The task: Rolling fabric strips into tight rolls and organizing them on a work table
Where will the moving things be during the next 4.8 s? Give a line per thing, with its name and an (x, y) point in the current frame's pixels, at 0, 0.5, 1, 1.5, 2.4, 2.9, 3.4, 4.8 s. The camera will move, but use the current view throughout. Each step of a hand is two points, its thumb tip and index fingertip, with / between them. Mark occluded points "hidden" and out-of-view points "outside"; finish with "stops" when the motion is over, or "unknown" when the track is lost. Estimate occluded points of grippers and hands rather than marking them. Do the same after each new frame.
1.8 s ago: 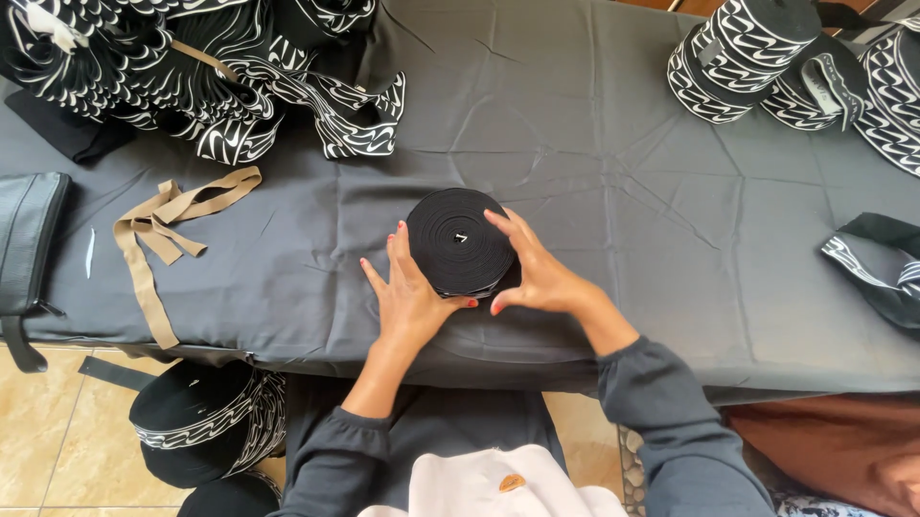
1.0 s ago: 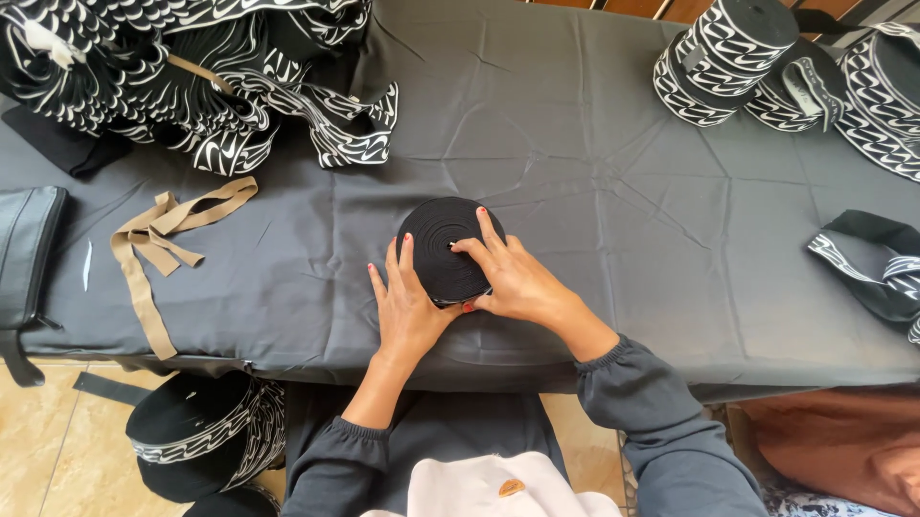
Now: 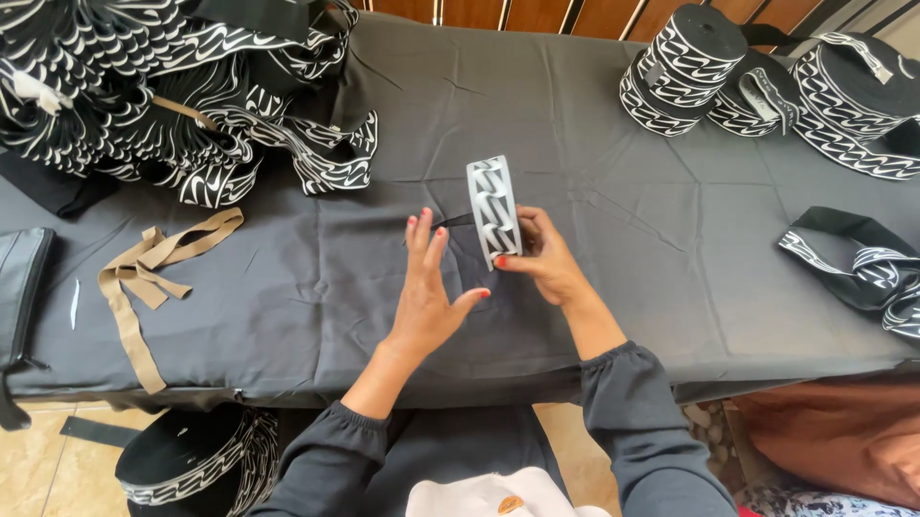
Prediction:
roll of black and white patterned elastic: (494, 213) (605, 166) (574, 162) (581, 166) (581, 166) (581, 166) (581, 166) (574, 160)
left hand: (487, 288)/(443, 224) (500, 316)/(497, 261) (501, 312)/(498, 264) (503, 314)/(498, 267) (502, 320)/(496, 269) (503, 316)/(497, 271) (503, 314)/(498, 270) (497, 312)/(492, 267)
right hand: (491, 267)/(510, 215) (583, 211)/(618, 168) (569, 211)/(584, 163) (697, 99)/(734, 65) (674, 80)/(745, 42) (679, 98)/(754, 77) (673, 117)/(724, 104) (552, 202)/(581, 164)

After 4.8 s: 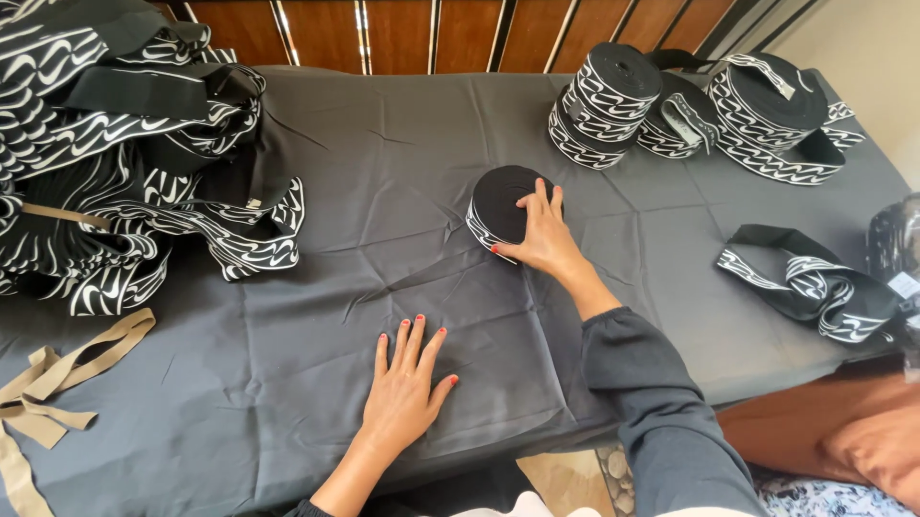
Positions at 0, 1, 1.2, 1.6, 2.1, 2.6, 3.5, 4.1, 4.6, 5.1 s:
roll of black and white patterned elastic: (510, 210) (512, 107) (515, 110) (508, 112) (508, 106) stops
bundle of folded black and white elastic strip: (57, 86) (57, 86) (57, 86) (57, 86) (57, 86) (57, 86) (57, 86) outside outside (216, 67)
left hand: (453, 377)/(441, 331) (456, 374)/(442, 333) (456, 378)/(444, 337) (451, 378)/(441, 341) (448, 374)/(437, 341) (451, 374)/(442, 341) outside outside outside (268, 39)/(321, 122)
right hand: (496, 251)/(519, 209) (493, 136)/(518, 103) (500, 140)/(525, 99) (502, 161)/(517, 87) (479, 132)/(467, 121) (513, 142)/(493, 139) (439, 236)/(432, 226) (444, 238)/(436, 234) (441, 239)/(433, 236) (430, 229)/(426, 223)

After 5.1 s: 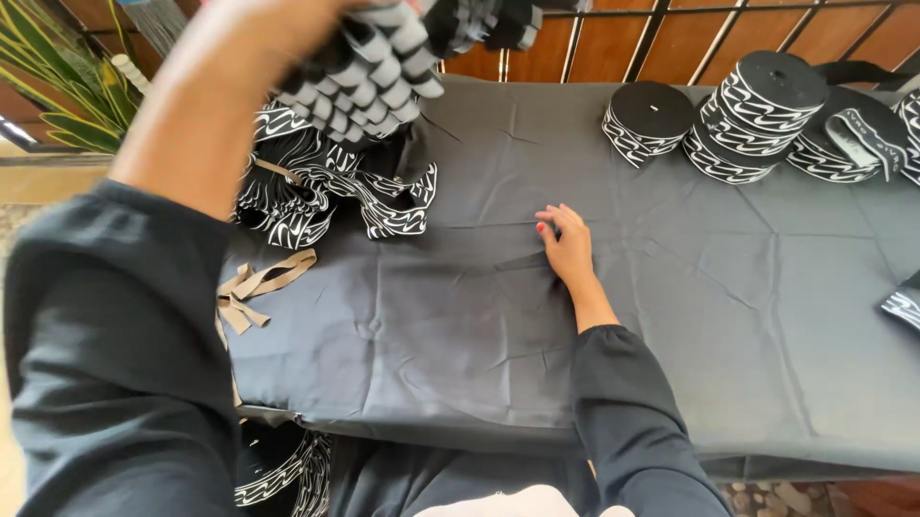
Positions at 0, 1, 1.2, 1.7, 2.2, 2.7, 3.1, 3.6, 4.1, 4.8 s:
bundle of folded black and white elastic strip: (381, 57) (491, 212) (489, 209) (486, 206) (489, 208) (486, 210) (488, 208) (488, 221) stops
tan fabric tie: hidden (470, 243) (466, 241) (462, 238) (477, 224) (465, 234) (462, 229) (399, 240) (296, 236) (261, 249)
left hand: (421, 35)/(451, 104) (458, 241)/(457, 223) (465, 254)/(467, 234) (464, 255)/(464, 253) (464, 256)/(463, 251) (453, 241)/(453, 212) (460, 251)/(461, 222) (409, 230)/(429, 241) (274, 244)/(285, 229) (448, 241)/(473, 221)
right hand: (540, 221)/(538, 215) (620, 184)/(612, 177) (490, 247)/(486, 237) (483, 251)/(485, 248) (543, 205)/(549, 210) (516, 237)/(520, 222) (497, 241)/(502, 243) (553, 223)/(531, 226) (555, 215)/(533, 221) (542, 209)/(525, 217)

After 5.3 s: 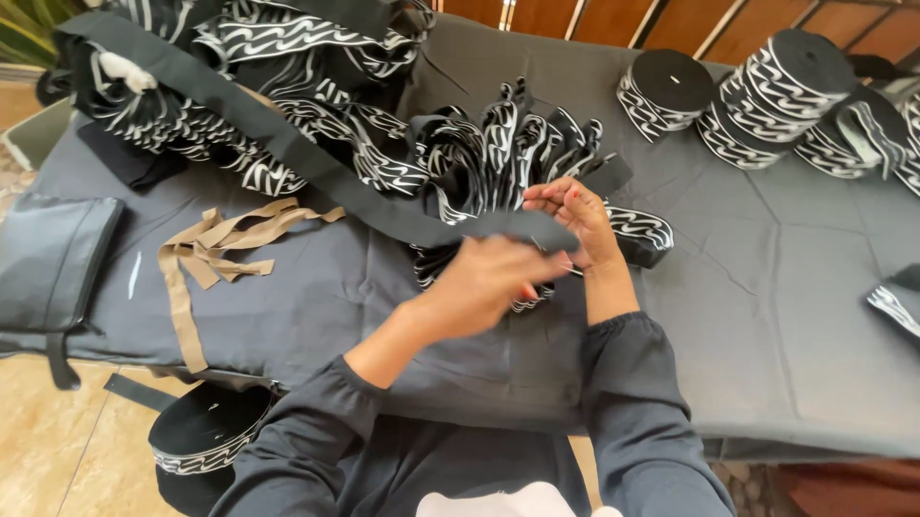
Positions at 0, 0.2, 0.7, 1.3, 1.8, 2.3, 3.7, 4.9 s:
bundle of folded black and white elastic strip: (506, 187) (498, 203) (501, 183) (469, 166) (453, 159) (462, 165) stops
left hand: (534, 287)/(561, 258) (397, 194)/(390, 147) (523, 307)/(529, 236) (441, 250)/(451, 248) (415, 254)/(441, 255) (504, 245)/(532, 223) (487, 237)/(503, 231) (491, 244)/(500, 224)
right hand: (575, 188)/(551, 192) (611, 179)/(583, 182) (589, 214)/(593, 204) (583, 211)/(585, 209) (516, 241)/(529, 197) (524, 240)/(538, 209) (519, 253)/(499, 252) (495, 253)/(497, 247)

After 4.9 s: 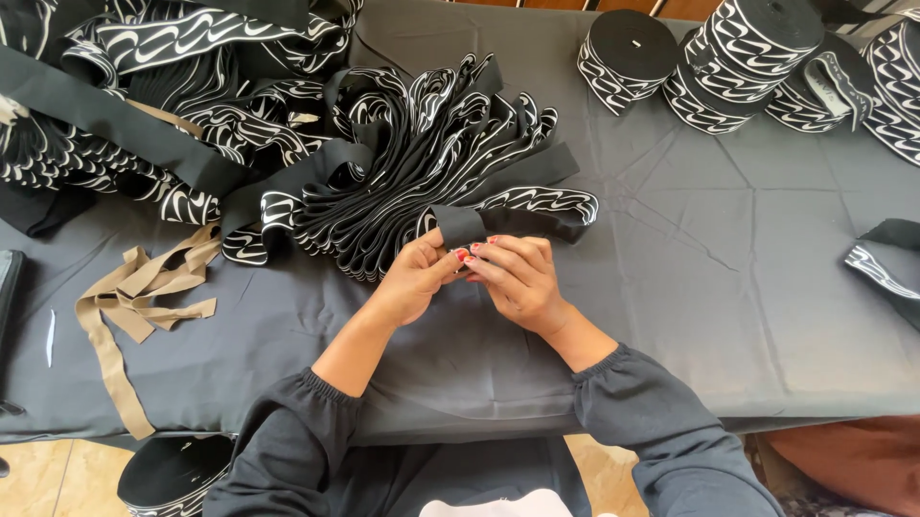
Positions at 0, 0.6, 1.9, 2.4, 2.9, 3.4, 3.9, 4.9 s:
left hand: (464, 253)/(472, 229) (454, 261)/(470, 250) (439, 251)/(469, 246) (451, 263)/(475, 245) (456, 265)/(475, 246) (458, 262)/(471, 249) (458, 254)/(466, 263) (482, 261)/(491, 262)
right hand: (468, 267)/(469, 261) (479, 263)/(469, 259) (470, 271)/(472, 264) (477, 265)/(472, 253) (475, 272)/(477, 252) (475, 275)/(476, 252) (477, 272)/(473, 256) (484, 268)/(487, 249)

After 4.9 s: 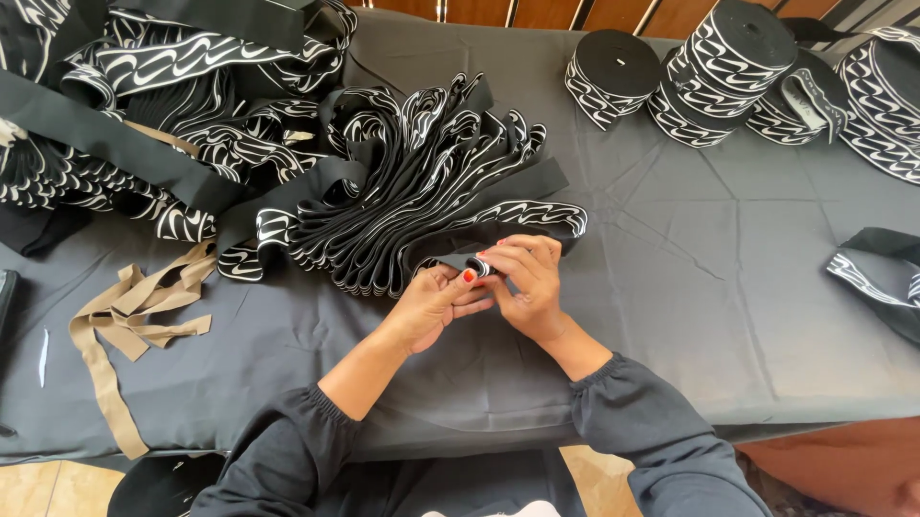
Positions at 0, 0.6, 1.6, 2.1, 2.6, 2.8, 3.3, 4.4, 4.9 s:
left hand: (475, 270)/(484, 271) (469, 265)/(489, 281) (468, 263)/(487, 272) (472, 265)/(489, 275) (470, 265)/(487, 274) (473, 265)/(493, 278) (462, 256)/(490, 276) (449, 253)/(480, 258) (470, 266)/(498, 293)

